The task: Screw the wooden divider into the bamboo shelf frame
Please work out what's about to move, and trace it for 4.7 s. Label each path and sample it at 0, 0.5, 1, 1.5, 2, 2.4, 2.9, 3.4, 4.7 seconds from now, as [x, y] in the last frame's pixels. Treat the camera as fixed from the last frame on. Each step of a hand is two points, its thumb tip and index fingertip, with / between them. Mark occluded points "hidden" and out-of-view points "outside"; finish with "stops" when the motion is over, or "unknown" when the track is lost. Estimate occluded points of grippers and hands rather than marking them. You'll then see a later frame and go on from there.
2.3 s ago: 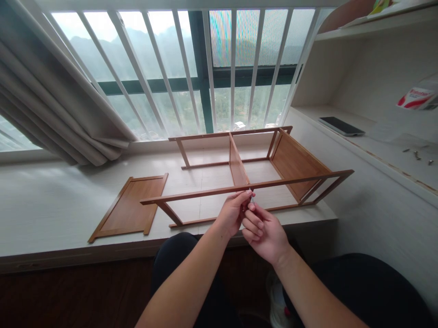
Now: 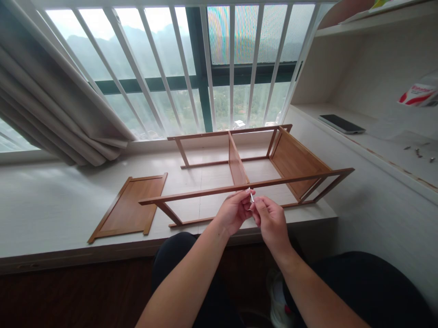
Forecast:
right hand: [257, 198]/[253, 211] [251, 204]/[252, 209] [259, 203]/[253, 215] [250, 207]/[250, 216] [249, 204]/[250, 213] [251, 203]/[251, 211] [261, 199]/[254, 210] [257, 201]/[254, 212] [250, 203]/[251, 211]

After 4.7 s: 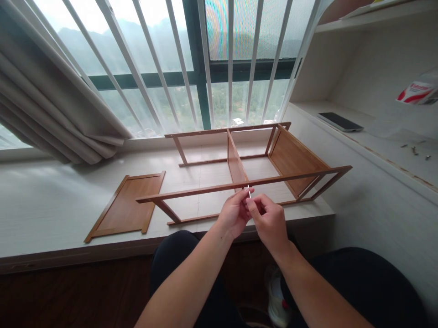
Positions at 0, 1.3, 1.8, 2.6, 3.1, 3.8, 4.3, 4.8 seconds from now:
small metal hex key: [249, 193] [249, 193] [249, 194] [251, 196] [253, 219] hidden hidden hidden
left hand: [250, 189]/[253, 191] [249, 185]/[252, 189] [249, 184]/[253, 189] [253, 189]/[254, 194] [260, 209]/[260, 214] [253, 217]/[253, 221] [241, 204]/[232, 205] [244, 198]/[238, 199]
right hand: [249, 201]/[250, 209] [253, 197]/[252, 208] [253, 196]/[253, 210] [246, 200]/[251, 214] [253, 219]/[251, 228] [272, 227]/[273, 231] [368, 179]/[388, 192] [437, 148]/[434, 146]

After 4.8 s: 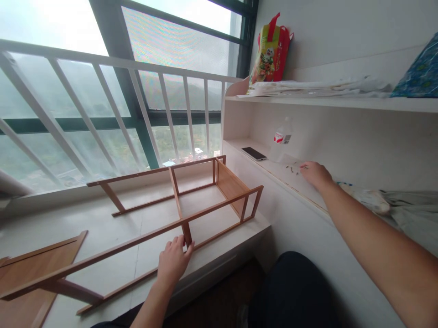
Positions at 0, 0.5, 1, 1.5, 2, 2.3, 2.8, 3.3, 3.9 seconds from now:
small metal screw: hidden hidden hidden hidden [301, 178] [298, 170] [208, 248] [203, 277] [207, 283]
left hand: [192, 242]/[187, 246] [194, 241]/[188, 244] [194, 243]/[190, 246] [193, 244]/[188, 247] [192, 245]/[190, 247] [192, 247]/[186, 250] [196, 254]/[204, 252] [200, 273]/[204, 274] [208, 275]/[209, 278]
right hand: [301, 170]/[300, 169] [297, 174]/[301, 173] [300, 175]/[302, 174] [302, 178]/[298, 177] [300, 179]/[301, 180] [295, 174]/[297, 175] [209, 249]/[210, 249] [201, 279]/[202, 277] [209, 283]/[214, 288]

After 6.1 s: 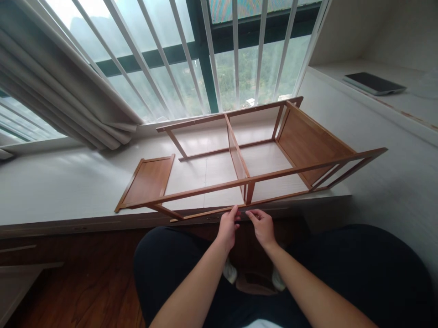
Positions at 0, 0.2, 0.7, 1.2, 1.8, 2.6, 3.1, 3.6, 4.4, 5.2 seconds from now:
left hand: [237, 206]/[239, 211] [241, 202]/[243, 208] [244, 201]/[245, 208] [244, 204]/[244, 208] [244, 203]/[245, 208] [249, 219]/[249, 217] [255, 224]/[258, 222] [255, 219]/[255, 220] [249, 213]/[250, 215] [249, 212]/[248, 216]
right hand: [247, 211]/[246, 213] [247, 210]/[245, 212] [246, 209]/[245, 212] [246, 212]/[246, 215] [246, 209]/[243, 214] [252, 220]/[253, 213] [249, 226]/[249, 217] [249, 228]/[251, 212] [253, 228]/[253, 223] [253, 222]/[251, 223]

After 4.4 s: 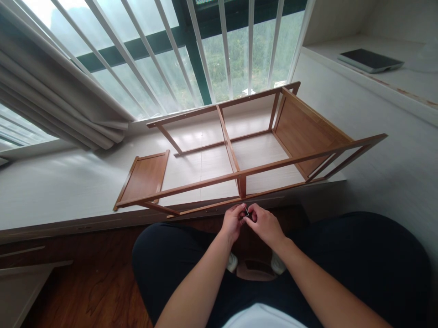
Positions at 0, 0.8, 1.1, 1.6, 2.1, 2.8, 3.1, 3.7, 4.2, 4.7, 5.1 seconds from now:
right hand: [248, 219]/[249, 214] [248, 212]/[246, 214] [248, 210]/[249, 214] [243, 217]/[247, 215] [247, 216]/[248, 213] [247, 210]/[247, 214] [249, 208]/[248, 213] [245, 220]/[247, 214] [245, 217]/[247, 214] [246, 212]/[245, 216] [246, 212]/[247, 215]

